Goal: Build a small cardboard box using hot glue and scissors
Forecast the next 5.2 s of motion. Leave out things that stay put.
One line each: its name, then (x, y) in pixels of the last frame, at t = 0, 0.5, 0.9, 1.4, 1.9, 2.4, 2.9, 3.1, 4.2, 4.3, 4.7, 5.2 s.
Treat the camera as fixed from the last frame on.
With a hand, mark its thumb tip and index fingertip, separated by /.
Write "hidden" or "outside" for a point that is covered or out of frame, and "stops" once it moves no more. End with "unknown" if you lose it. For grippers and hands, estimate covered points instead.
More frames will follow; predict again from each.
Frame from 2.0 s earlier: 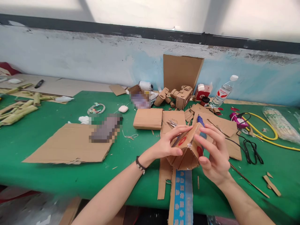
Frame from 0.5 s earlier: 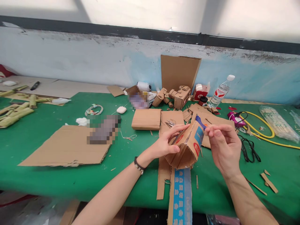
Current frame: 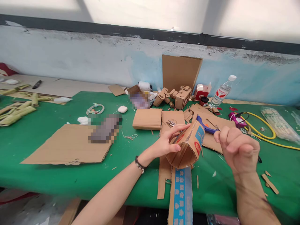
folded cardboard box with red and blue print: (187, 144) (186, 142) (182, 129) (185, 135) (186, 139) (186, 139) (185, 139) (185, 139) (182, 136) stops
blue hot glue gun: (205, 127) (220, 120) (228, 116) (225, 128) (224, 128) (224, 128) (224, 128) stops
left hand: (178, 153)/(190, 126) (177, 151)/(187, 122) (184, 155)/(177, 116) (187, 163)/(183, 124) (189, 163)/(186, 127) (189, 163)/(186, 127) (189, 163)/(186, 127) (189, 163)/(186, 126) (187, 160)/(183, 124) stops

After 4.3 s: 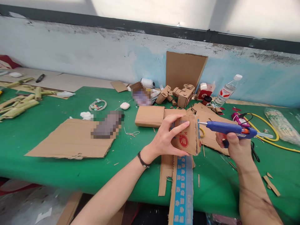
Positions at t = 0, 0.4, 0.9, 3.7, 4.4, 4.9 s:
folded cardboard box with red and blue print: (186, 134) (186, 135) (185, 134) (177, 122) (179, 125) (180, 128)
blue hot glue gun: (230, 130) (229, 130) (228, 131) (222, 138) hidden hidden
left hand: (189, 159)/(187, 123) (189, 159)/(189, 123) (189, 158)/(188, 122) (182, 144)/(174, 110) (184, 149)/(179, 114) (185, 152)/(181, 116)
right hand: (225, 132)/(222, 141) (223, 132)/(222, 142) (223, 132)/(223, 143) (216, 141)/(219, 147) unknown

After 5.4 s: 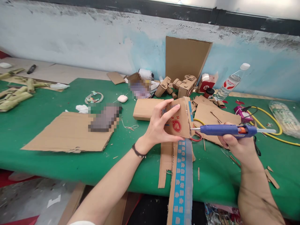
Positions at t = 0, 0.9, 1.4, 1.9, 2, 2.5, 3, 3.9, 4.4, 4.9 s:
folded cardboard box with red and blue print: (179, 119) (179, 119) (181, 122) (181, 121) (180, 120) (179, 118) (177, 115) (180, 119) (182, 122) (183, 124)
left hand: (183, 144)/(178, 106) (184, 144)/(178, 107) (185, 147)/(181, 110) (185, 146)/(181, 109) (184, 146)/(180, 109) (183, 143)/(177, 106) (183, 139)/(174, 102) (185, 144)/(179, 107) (186, 147)/(182, 110) (187, 149)/(185, 112)

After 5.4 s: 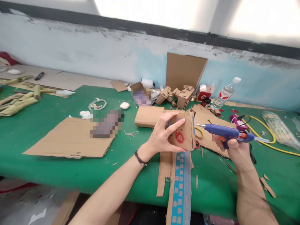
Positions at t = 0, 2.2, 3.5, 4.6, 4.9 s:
folded cardboard box with red and blue print: (181, 131) (191, 134) (193, 132) stops
blue hot glue gun: (228, 134) (220, 131) stops
left hand: (186, 154)/(184, 120) (186, 158)/(185, 122) (187, 147)/(193, 134) (188, 149)/(191, 125) (188, 147)/(192, 127)
right hand: (230, 139)/(215, 138) (187, 151)/(197, 126) (195, 148)/(197, 131) (197, 146)/(197, 128) (195, 147)/(197, 130)

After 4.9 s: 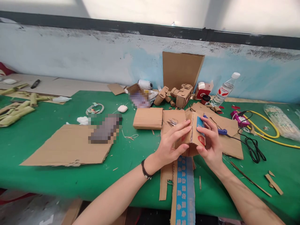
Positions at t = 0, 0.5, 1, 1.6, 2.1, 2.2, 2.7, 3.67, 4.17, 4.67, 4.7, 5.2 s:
folded cardboard box with red and blue print: (193, 133) (194, 133) (195, 134) (196, 134) (195, 134) (195, 135) (196, 140) (187, 141) (188, 141) (203, 127) (202, 127) (192, 120)
left hand: (188, 149)/(191, 128) (188, 147)/(192, 128) (189, 153)/(193, 131) (190, 153)/(191, 131) (191, 158)/(194, 136) (191, 161)/(194, 136) (190, 168)/(195, 140) (182, 138)/(185, 121) (182, 137)/(184, 121) (182, 130)/(183, 116) (184, 133)/(184, 117) (178, 125)/(179, 115)
right hand: (196, 148)/(197, 130) (194, 147)/(196, 131) (194, 153)/(197, 133) (195, 152)/(198, 132) (199, 156)/(200, 133) (201, 157)/(201, 134) (205, 164)/(203, 138) (190, 166)/(191, 143) (189, 165)/(190, 143) unknown

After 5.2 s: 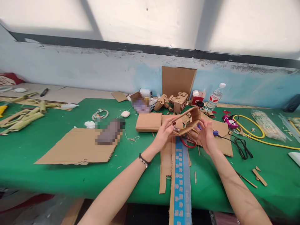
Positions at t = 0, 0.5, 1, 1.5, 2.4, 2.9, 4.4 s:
folded cardboard box with red and blue print: (187, 122) (179, 118) (183, 120) (171, 112) (174, 113) (170, 111) (180, 115)
left hand: (175, 126)/(176, 118) (166, 118)/(173, 116) (170, 121)/(174, 119) (165, 119)/(163, 112) (177, 130)/(172, 116) (166, 120)/(162, 112) (164, 119)/(172, 117)
right hand: (210, 120)/(196, 118) (192, 128)/(194, 121) (195, 127)/(196, 129) (201, 132)/(202, 134) (198, 129)/(194, 133) (266, 125)/(258, 128) (197, 123)/(197, 124)

